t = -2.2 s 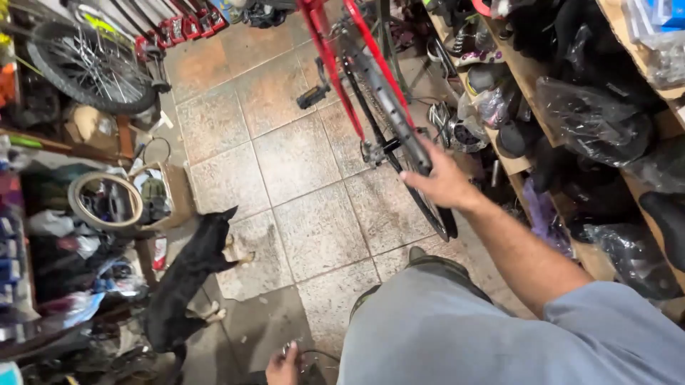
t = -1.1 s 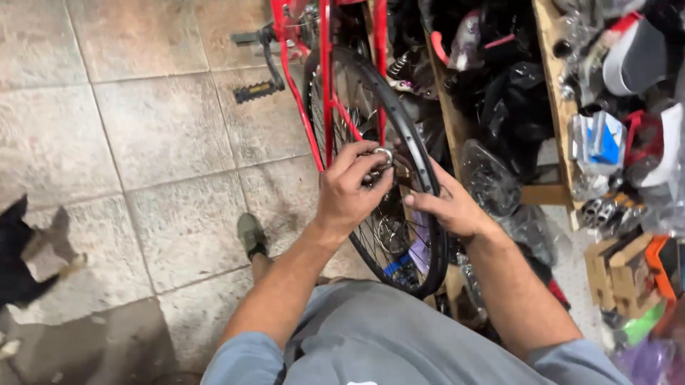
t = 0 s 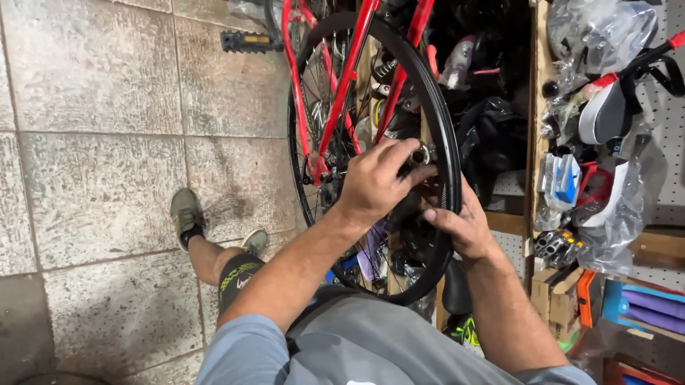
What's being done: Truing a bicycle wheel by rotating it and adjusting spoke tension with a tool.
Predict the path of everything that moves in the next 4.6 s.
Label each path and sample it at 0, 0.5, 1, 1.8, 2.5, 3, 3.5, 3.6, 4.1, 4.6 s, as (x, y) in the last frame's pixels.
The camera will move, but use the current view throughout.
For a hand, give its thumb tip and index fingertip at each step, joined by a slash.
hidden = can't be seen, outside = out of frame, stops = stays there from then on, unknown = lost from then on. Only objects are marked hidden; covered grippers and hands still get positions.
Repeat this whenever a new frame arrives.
round silver spoke wrench: (420, 155) (426, 154) (424, 155) (404, 157) (410, 122) (420, 138) (421, 150) (410, 160) (409, 137) (417, 134)
left hand: (436, 169)/(419, 147) (416, 167)/(428, 147) (416, 166)/(421, 147) (423, 174)/(406, 162) (424, 136)/(406, 114) (425, 155)/(428, 138) (418, 152)/(424, 144) (411, 165)/(412, 159) (417, 152)/(409, 128) (431, 147)/(420, 128)
right hand: (425, 216)/(427, 178) (420, 208)/(441, 143) (419, 209)/(442, 129) (443, 178)/(435, 118) (424, 191)/(421, 156) (415, 179)/(427, 98) (426, 193)/(441, 151) (425, 201)/(434, 158) (416, 179)/(424, 160) (418, 178)/(421, 141)

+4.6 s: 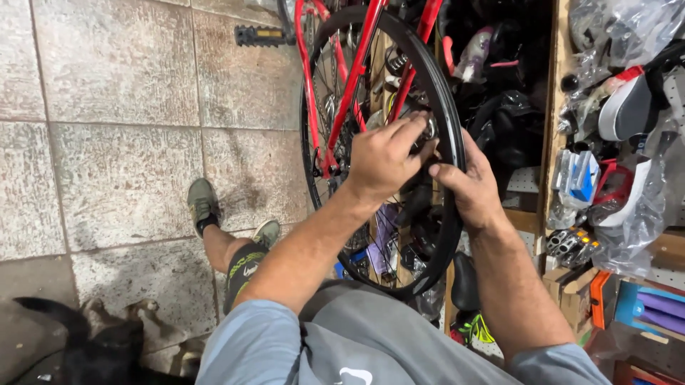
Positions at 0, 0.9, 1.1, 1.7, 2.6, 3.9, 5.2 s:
black tireless bicycle wheel: (381, 151) (387, 161) (387, 154) (382, 155) (384, 157) (382, 158) (382, 165)
round silver spoke wrench: (427, 128) (425, 146) (422, 155) (413, 121) (424, 135) (419, 132) (413, 160)
left hand: (441, 142)/(430, 122) (406, 152)/(421, 149) (425, 170)/(421, 158) (430, 138)/(419, 114) (417, 147)/(423, 127) (429, 147)/(419, 129) (421, 173)/(413, 165)
right hand: (425, 173)/(430, 136) (430, 195)/(451, 130) (431, 179)/(440, 113) (424, 179)/(425, 145) (421, 184)/(439, 111) (421, 170)/(428, 148) (425, 209)/(429, 161)

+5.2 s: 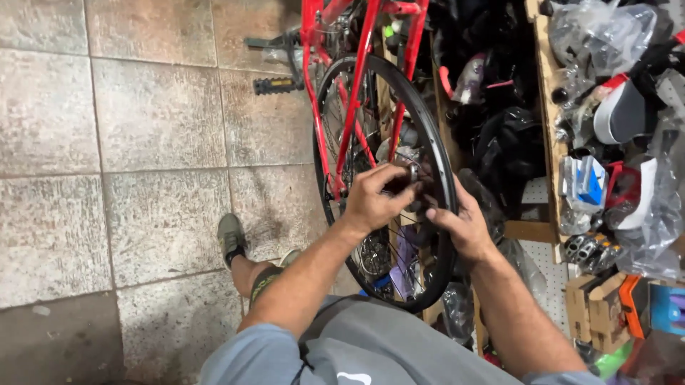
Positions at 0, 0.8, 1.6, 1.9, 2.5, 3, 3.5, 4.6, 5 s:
round silver spoke wrench: (411, 173) (417, 148) (412, 155) (418, 164) (406, 146) (413, 142) (414, 147) (412, 155) (408, 171)
left hand: (419, 184)/(412, 178) (412, 165)/(416, 153) (412, 156)/(418, 157) (408, 170)/(424, 165) (410, 158)/(404, 137) (412, 160)/(415, 143) (407, 153)/(409, 140) (411, 176)/(413, 156) (409, 187)/(406, 174)
right hand: (426, 217)/(427, 174) (427, 196)/(438, 144) (424, 194)/(437, 152) (422, 209)/(430, 168) (416, 187)/(412, 150) (422, 190)/(422, 138) (421, 192)/(431, 129) (413, 166)/(432, 165) (448, 135)/(424, 110)

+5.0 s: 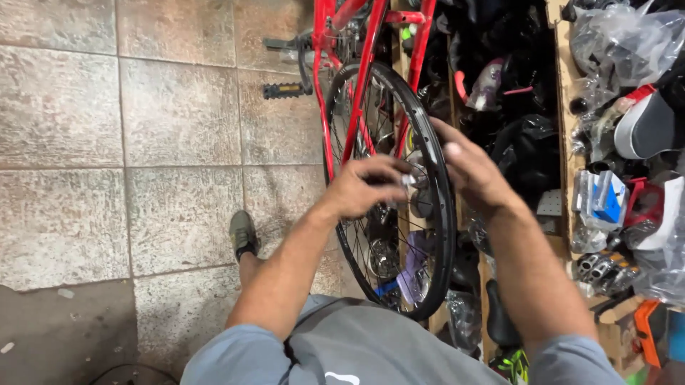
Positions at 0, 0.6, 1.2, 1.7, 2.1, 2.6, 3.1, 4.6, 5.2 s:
black tireless bicycle wheel: (390, 189) (381, 189) (390, 197) (393, 208) (388, 202) (386, 193) (380, 189) (387, 190) (385, 184)
round silver spoke wrench: (407, 182) (406, 140) (408, 147) (415, 162) (406, 168) (407, 168) (406, 133) (413, 177) (412, 152)
left hand: (406, 199)/(404, 185) (405, 134)/(398, 127) (419, 163)/(414, 165) (410, 176)/(417, 157) (411, 161)/(418, 158) (409, 182)/(400, 170) (417, 150)/(403, 128) (418, 190)/(413, 187) (418, 166)/(411, 146)
right hand: (445, 149)/(425, 121) (412, 188)/(410, 156) (413, 199)/(414, 168) (408, 199)/(419, 144) (418, 196)/(430, 163) (430, 166)/(424, 128) (411, 175)/(401, 144) (417, 228)/(419, 181) (421, 205)/(427, 151)

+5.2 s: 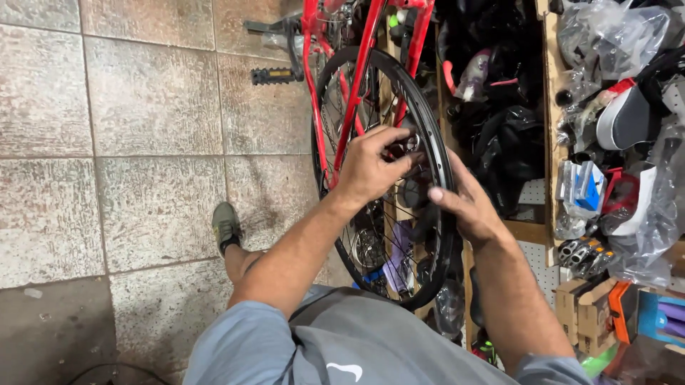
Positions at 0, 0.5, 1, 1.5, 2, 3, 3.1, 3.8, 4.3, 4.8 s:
black tireless bicycle wheel: (384, 176) (381, 177) (381, 177) (383, 189) (388, 190) (385, 188) (386, 193) (393, 204) (390, 198) (387, 188)
round silver spoke wrench: (411, 143) (412, 141) (415, 153) (411, 165) (414, 175) (409, 152) (406, 151) (407, 154) (401, 152) (403, 157)
left hand: (416, 158)/(410, 138) (406, 159)/(416, 141) (412, 155)/(412, 145) (416, 159)/(414, 154) (411, 191)/(413, 172) (407, 149)/(403, 137) (411, 158)/(404, 144) (399, 169)/(410, 150) (383, 162)/(408, 150) (408, 170)/(399, 155)
right hand: (423, 198)/(426, 142) (412, 184)/(420, 136) (418, 200)/(430, 144) (427, 179)/(420, 172) (419, 183)/(433, 179) (420, 185)/(423, 166) (417, 186)/(421, 159) (412, 192)/(425, 129) (415, 192)/(432, 151) (420, 238)/(425, 193)

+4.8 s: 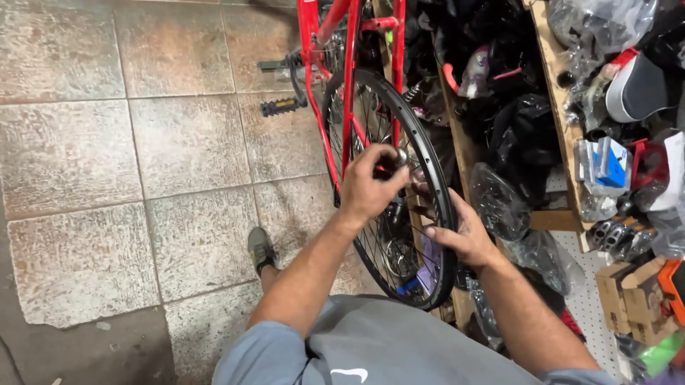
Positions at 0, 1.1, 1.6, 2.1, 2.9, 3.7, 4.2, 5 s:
black tireless bicycle wheel: (389, 189) (387, 190) (389, 195) (380, 190) (381, 189) (381, 190) (391, 204) (400, 203)
round silver spoke wrench: (400, 158) (411, 177) (414, 182) (401, 172) (408, 151) (408, 158) (400, 159) (398, 156)
left hand: (406, 170)/(396, 157) (404, 186)/(409, 174) (396, 194)/(407, 191) (408, 188)/(397, 171) (414, 161)/(409, 158) (409, 153)/(412, 146) (410, 154)/(408, 149) (396, 156)/(404, 146)
right hand: (426, 232)/(426, 189) (422, 213)/(429, 165) (423, 222)/(434, 181) (403, 192)/(404, 161) (414, 191)/(417, 159) (416, 189)/(423, 148) (422, 167)/(409, 158) (402, 168)/(416, 153)

